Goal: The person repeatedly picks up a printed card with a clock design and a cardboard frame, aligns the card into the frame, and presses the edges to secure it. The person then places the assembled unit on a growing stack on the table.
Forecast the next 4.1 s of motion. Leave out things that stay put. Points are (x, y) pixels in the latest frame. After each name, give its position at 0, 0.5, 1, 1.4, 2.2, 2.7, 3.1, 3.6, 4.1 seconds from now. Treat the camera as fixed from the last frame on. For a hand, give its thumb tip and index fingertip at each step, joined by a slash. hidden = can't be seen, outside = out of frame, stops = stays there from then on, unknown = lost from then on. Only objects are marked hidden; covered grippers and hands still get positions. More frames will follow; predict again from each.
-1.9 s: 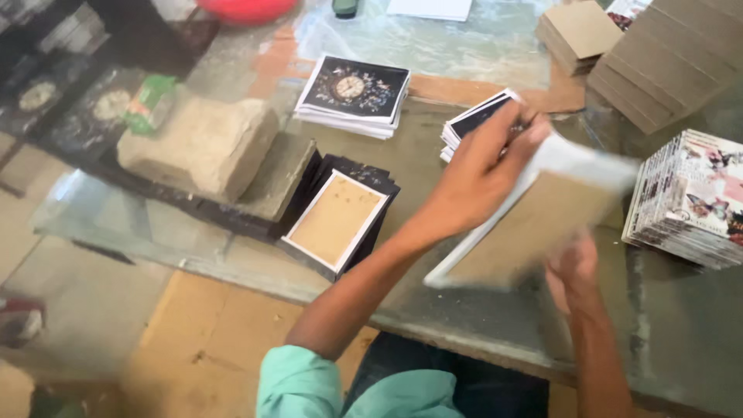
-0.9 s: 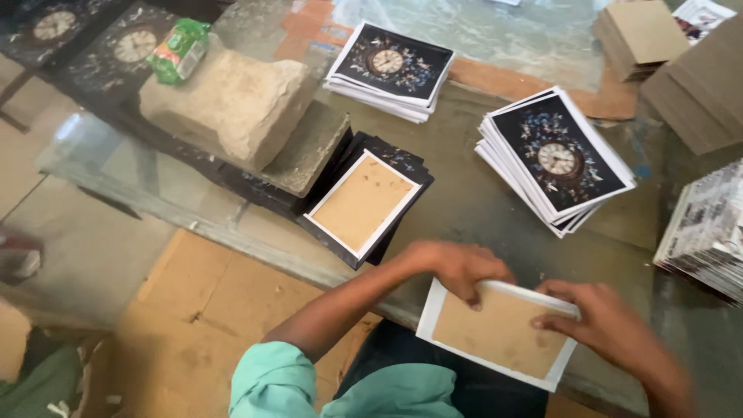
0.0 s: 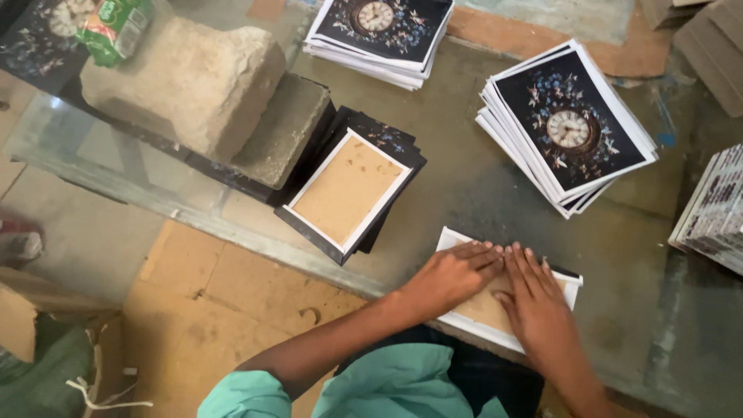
clock-print card with cardboard backing: (502, 293) (497, 299) (496, 304) (492, 307) (508, 331) (502, 316) (504, 316) (502, 309) (526, 314)
left hand: (477, 281)/(494, 259) (482, 284)/(492, 264) (454, 290)/(440, 239) (497, 269)/(469, 266) (486, 320)/(519, 303) (469, 309)/(491, 282) (454, 301)/(471, 282) (416, 280)/(434, 255) (486, 317)/(471, 312)
right hand: (501, 296)/(518, 253) (501, 311)/(552, 270) (493, 319)/(536, 283) (481, 334)/(577, 319) (541, 346)/(547, 306) (548, 331)/(538, 304) (527, 343)/(581, 305) (539, 328)/(608, 298) (553, 331)/(605, 305)

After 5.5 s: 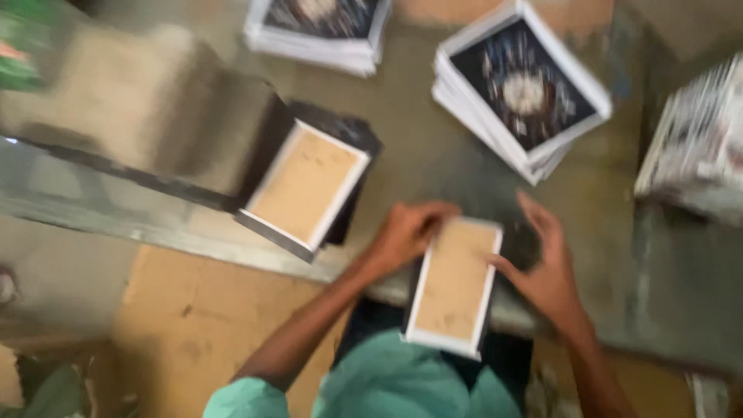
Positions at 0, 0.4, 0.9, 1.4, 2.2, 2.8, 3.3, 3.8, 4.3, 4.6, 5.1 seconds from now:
clock-print card with cardboard backing: (454, 286) (450, 282) (454, 280) (456, 280) (453, 285) (500, 262) (496, 255) (466, 267) (468, 264) (457, 268) (455, 284)
left hand: (441, 224)/(452, 211) (443, 259)/(463, 211) (441, 266)/(451, 246) unknown
right hand: (490, 252)/(523, 212) (466, 267)/(466, 246) (450, 293)/(460, 234) (453, 286)/(473, 248) (442, 309)/(507, 243) (465, 299)/(555, 241) (527, 251)/(528, 227) (517, 232)/(503, 230) (510, 230)/(498, 221) (490, 236)/(491, 223) (456, 295)/(465, 230)

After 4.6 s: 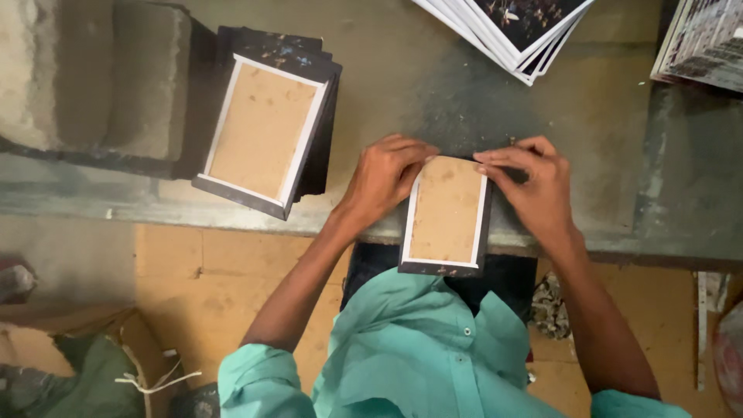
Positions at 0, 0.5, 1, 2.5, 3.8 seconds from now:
clock-print card with cardboard backing: (447, 212) (447, 234) (443, 221) (186, 106) (248, 109)
clock-print card with cardboard backing: (518, 16) (518, 16) (518, 16) (518, 16) (598, 138)
left hand: (428, 165)/(440, 147) (439, 220)/(449, 186) (472, 114)/(494, 88) (229, 264)/(206, 189) (570, 51)/(566, 37)
right hand: (484, 169)/(484, 154) (451, 238)/(454, 167) (449, 224)/(456, 184) (475, 192)/(496, 171) (544, 199)/(590, 145)

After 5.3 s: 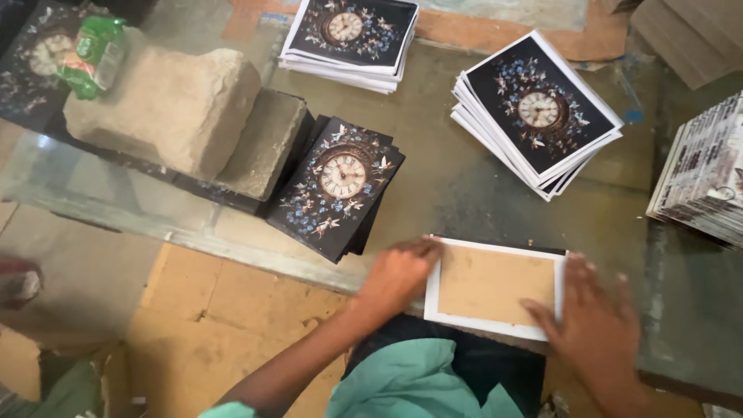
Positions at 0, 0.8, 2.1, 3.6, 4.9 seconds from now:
clock-print card with cardboard backing: (496, 288) (506, 300) (535, 290) (527, 301) (513, 302)
left hand: (431, 270)/(444, 251) (471, 285)/(485, 232) (488, 318)/(502, 283) (491, 256)/(499, 272) (485, 298)/(501, 268)
right hand: (522, 305)/(561, 257) (529, 335)/(528, 317) (497, 331)/(529, 289) (552, 291)/(544, 288) (496, 321)/(512, 259)

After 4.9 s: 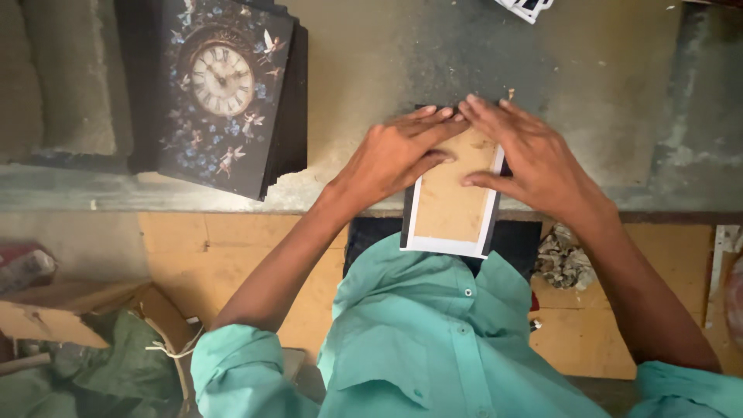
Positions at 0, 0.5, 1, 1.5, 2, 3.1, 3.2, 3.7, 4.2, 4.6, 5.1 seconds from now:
clock-print card with cardboard backing: (454, 183) (450, 177) (453, 172) (444, 180) (456, 180) (464, 174) (461, 174) (451, 178) (431, 182) (438, 185) (431, 180)
left hand: (450, 161)/(463, 117) (506, 35)/(520, 3) (580, 58)/(633, 13) (513, 68)/(491, 55) (522, 106)/(488, 87) (412, 120)/(441, 136) (410, 117)/(440, 134) (423, 118)/(433, 119) (410, 152)/(419, 91) (427, 172)/(436, 142) (468, 63)/(508, 26)
right hand: (465, 186)/(473, 101) (461, 172)/(465, 135) (466, 173)/(568, 119) (435, 202)/(464, 152) (442, 197)/(556, 138) (533, 126)/(518, 129) (525, 131)/(516, 131) (503, 127)/(505, 113) (478, 133)/(477, 122) (447, 192)/(448, 116) (444, 178)/(453, 138)

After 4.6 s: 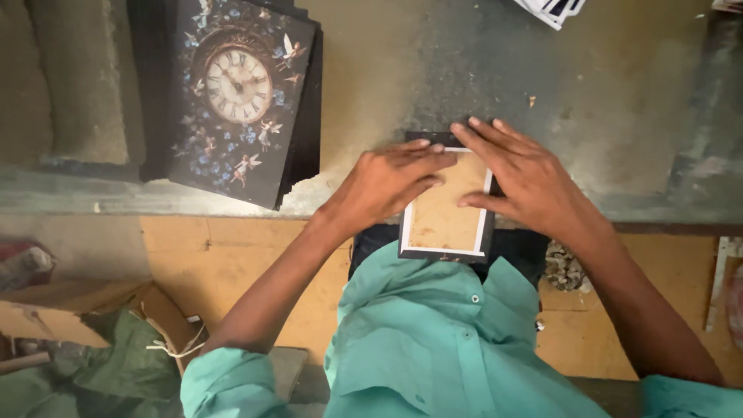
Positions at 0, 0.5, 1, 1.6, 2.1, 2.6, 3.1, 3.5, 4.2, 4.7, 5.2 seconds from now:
clock-print card with cardboard backing: (448, 197) (441, 192) (439, 198) (418, 205) (200, 104) stops
clock-print card with cardboard backing: hidden hidden hidden outside outside outside outside (671, 175) (483, 190) (479, 182) (476, 193)
left hand: (438, 185)/(448, 155) (482, 77)/(525, 41) (569, 108)/(628, 83) (404, 202)/(398, 174) (216, 168)/(121, 128) outside outside (534, 1)/(535, 23) (425, 157)/(458, 123) (431, 175)/(453, 138) (424, 134)/(418, 102)
right hand: (459, 206)/(461, 129) (454, 191)/(465, 151) (452, 183)/(593, 126) (467, 213)/(559, 186) (494, 164)/(578, 127) (507, 162)/(569, 138) (504, 177)/(543, 158) (556, 205)/(608, 132) (511, 161)/(514, 120) (500, 169)/(494, 135) (454, 199)/(505, 107)

